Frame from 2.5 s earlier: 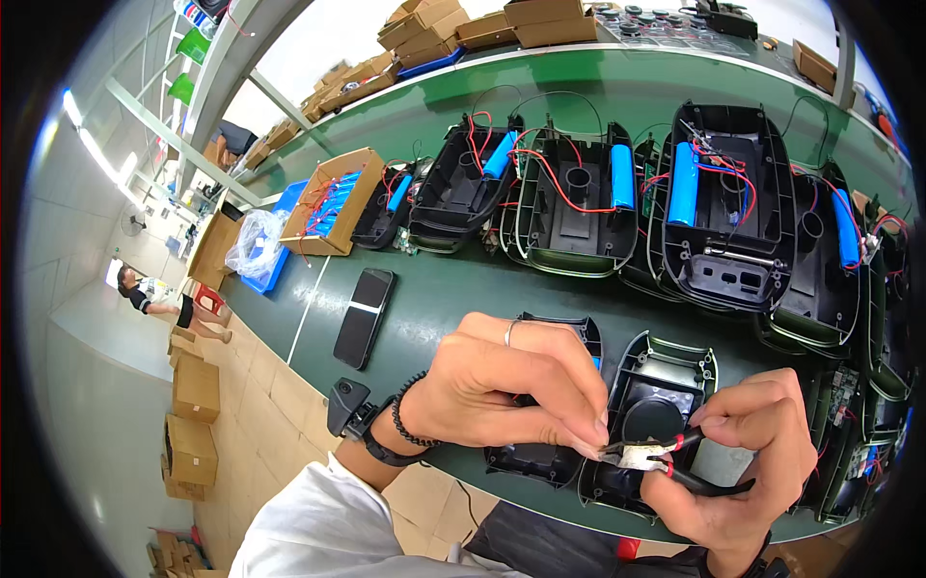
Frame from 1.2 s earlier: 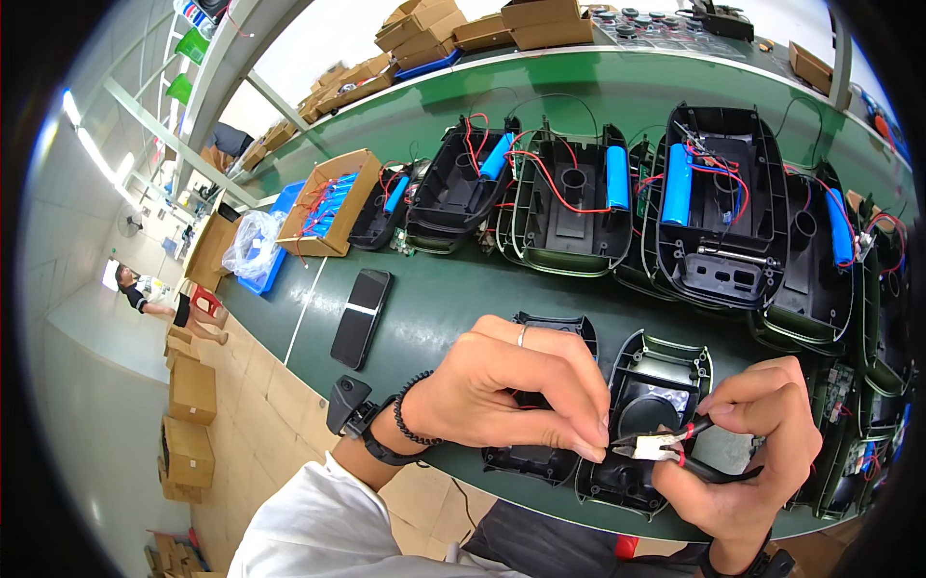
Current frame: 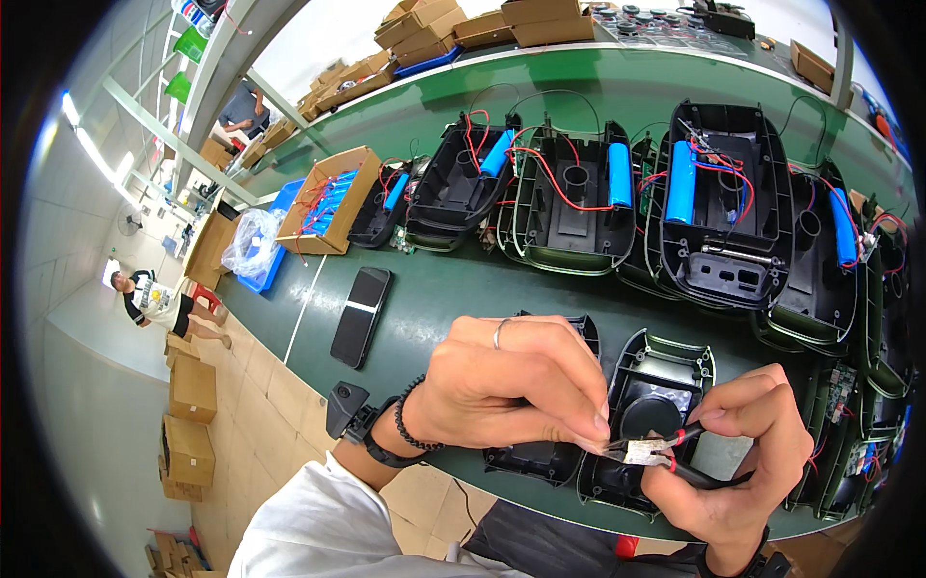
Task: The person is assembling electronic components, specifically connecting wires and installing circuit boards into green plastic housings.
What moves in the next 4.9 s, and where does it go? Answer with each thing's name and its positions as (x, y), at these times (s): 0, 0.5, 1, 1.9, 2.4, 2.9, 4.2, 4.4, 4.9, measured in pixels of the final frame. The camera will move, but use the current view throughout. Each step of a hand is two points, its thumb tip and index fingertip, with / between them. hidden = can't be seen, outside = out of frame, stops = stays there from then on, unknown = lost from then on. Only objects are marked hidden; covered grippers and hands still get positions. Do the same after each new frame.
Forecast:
black-handled cutting pliers: (666, 452) (662, 453) (664, 455) (666, 453) (660, 456) (654, 458) (651, 435) (650, 438) (653, 447)
left hand: (595, 448)/(593, 427) (593, 446)/(591, 425) (595, 449)/(593, 427) (594, 450)/(596, 426) (594, 453)/(596, 431) (587, 452)/(588, 429) (582, 431)/(584, 408) (583, 433)/(585, 411) (586, 446)/(589, 423)
right hand: (660, 456)/(723, 429) (658, 455)/(717, 433) (660, 452)/(720, 444) (662, 456)/(723, 425) (657, 460)/(717, 430) (648, 454)/(705, 439) (651, 441)/(701, 402) (651, 438)/(701, 405) (651, 446)/(706, 412)

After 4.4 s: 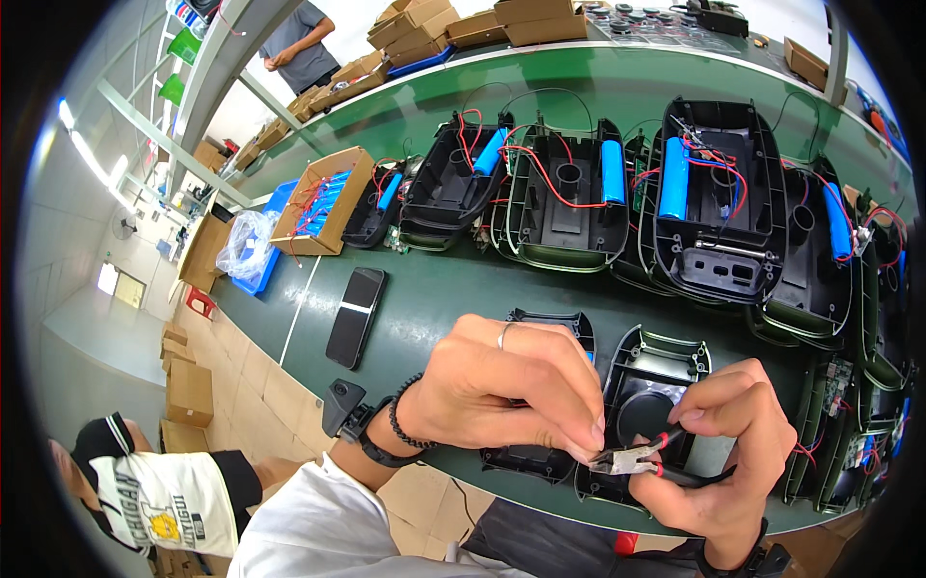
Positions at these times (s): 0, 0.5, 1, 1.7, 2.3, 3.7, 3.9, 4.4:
black-handled cutting pliers: (650, 460) (652, 468) (648, 482) (671, 427) (680, 433) (643, 392) (649, 393) (671, 408)
left hand: (583, 457)/(585, 435) (586, 469)/(589, 446) (584, 480)/(589, 450) (575, 406)/(613, 401) (614, 448)/(628, 414) (626, 423)/(639, 392) (627, 398)/(623, 382) (627, 500)/(661, 380)
right hand: (651, 455)/(702, 427) (651, 462)/(707, 433) (648, 474)/(702, 450) (677, 439)/(717, 402) (680, 437)/(727, 408) (632, 435)/(706, 386) (651, 438)/(684, 394) (691, 440)/(716, 407)

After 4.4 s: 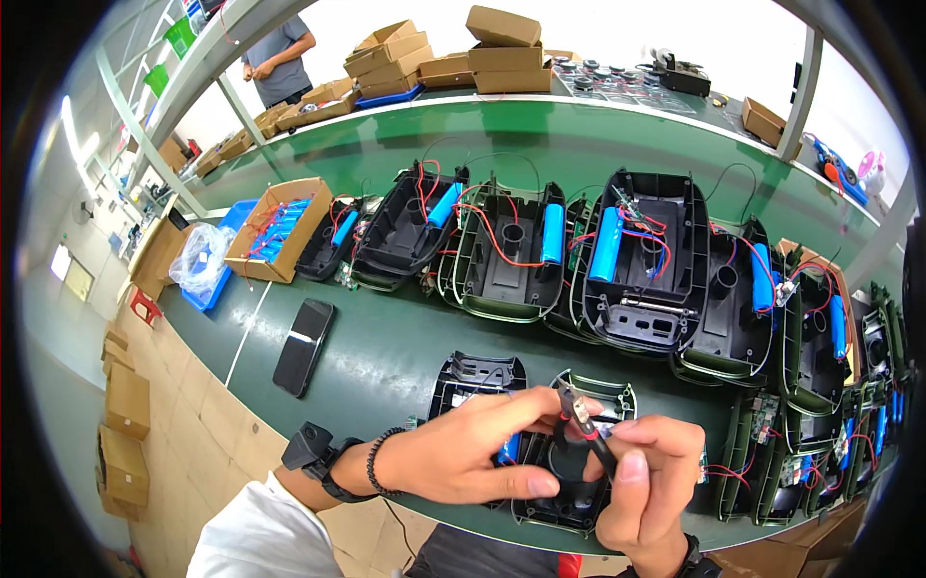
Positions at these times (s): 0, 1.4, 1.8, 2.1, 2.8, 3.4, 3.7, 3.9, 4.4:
black-handled cutting pliers: (586, 426) (578, 458) (577, 460) (577, 458) (570, 451) (569, 448) (568, 447) (567, 452) (564, 443)
left hand: (552, 504)/(577, 405) (546, 492)/(586, 422) (547, 494)/(585, 421) (544, 492)/(584, 423) (543, 480)/(583, 422) (545, 484)/(577, 421) (552, 500)/(579, 422) (551, 524)/(577, 424) (554, 520)/(580, 417)
right hand: (606, 453)/(626, 424) (595, 474)/(604, 428) (593, 475)/(603, 432) (594, 471)/(607, 428) (590, 466)/(604, 425) (590, 459)/(600, 417) (592, 457)/(598, 424) stops

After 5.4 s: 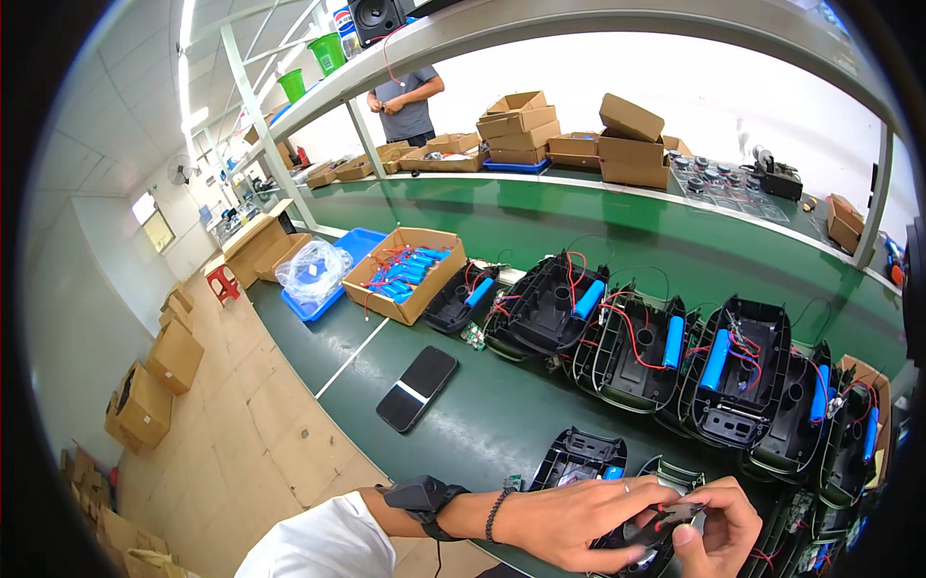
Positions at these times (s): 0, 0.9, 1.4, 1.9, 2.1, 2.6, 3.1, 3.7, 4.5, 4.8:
black-handled cutting pliers: (664, 517) (661, 523) (669, 514) (685, 507) (682, 509) (681, 507) (686, 520) (682, 521) (697, 533) outside
left hand: (636, 557)/(675, 501) (632, 563)/(673, 508) outside/(680, 502) (637, 554)/(680, 482) (636, 573)/(692, 478) (636, 576)/(689, 484) (639, 570)/(696, 477) (627, 560)/(678, 489) outside/(691, 523) outside
right hand: (679, 522)/(691, 502) (674, 525)/(688, 503) (676, 522)/(687, 503) (694, 511)/(702, 492) (691, 517)/(702, 495) (686, 517)/(698, 496) (688, 526)/(703, 500) (675, 529)/(693, 504) (691, 550)/(707, 531) outside

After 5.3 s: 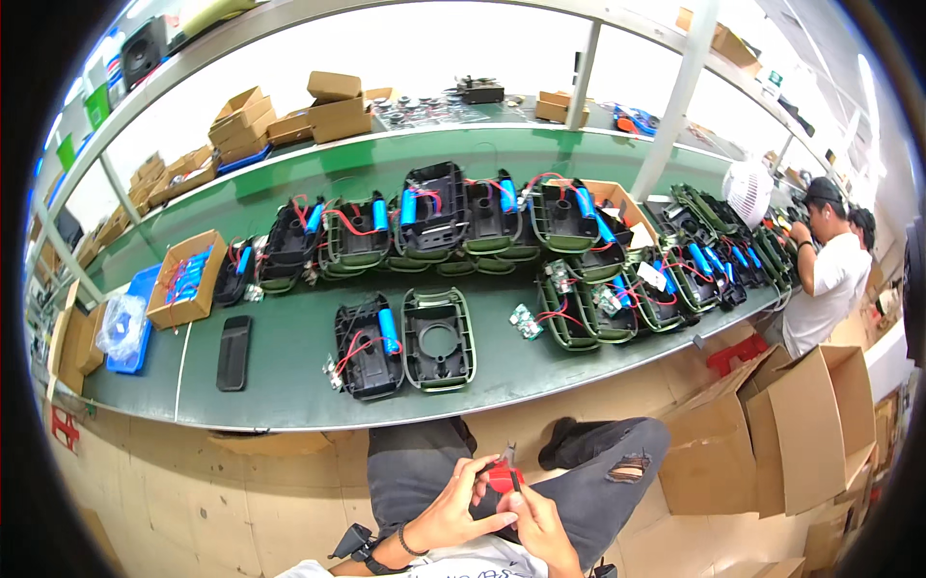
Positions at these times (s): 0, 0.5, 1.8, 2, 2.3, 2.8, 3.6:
black-handled cutting pliers: (508, 462) (605, 447) (559, 458) (541, 456) (557, 466) (549, 450) (537, 451)
left hand: (511, 519)/(495, 460) (567, 481)/(565, 485) (527, 482)/(520, 488) (510, 483)/(503, 492) (524, 490)/(514, 499) (521, 478)/(513, 487) (514, 478)/(509, 485)
right hand: (514, 494)/(503, 506) (593, 475)/(574, 490) (554, 489)/(545, 493) (539, 491)/(534, 496) (550, 494)/(539, 503) (541, 485)/(535, 489) (536, 483)/(535, 491)

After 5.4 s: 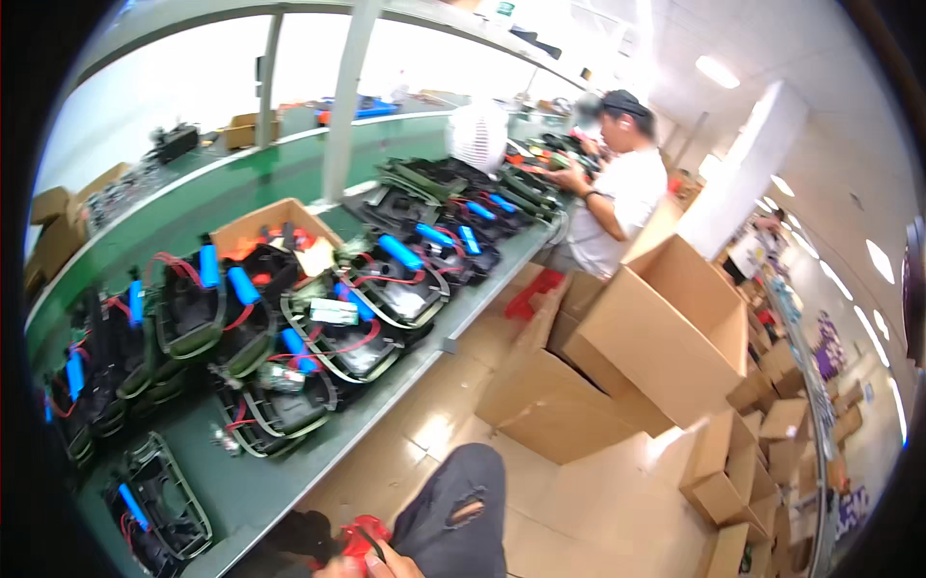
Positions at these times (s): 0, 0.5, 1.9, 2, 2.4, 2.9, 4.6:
black-handled cutting pliers: (359, 533) (349, 528) (393, 532) (388, 534) (391, 527) (387, 553) (328, 546)
left hand: (357, 568)/(361, 561) (350, 566)/(347, 564) (382, 564)/(388, 570) (376, 564)/(380, 572) (385, 564)/(387, 577) outside outside/(329, 568)
right hand: (369, 560)/(367, 540) (376, 576)/(368, 555) (402, 576)/(406, 566) (401, 572)/(407, 567) (399, 567)/(399, 550) outside (303, 563)/(320, 557)

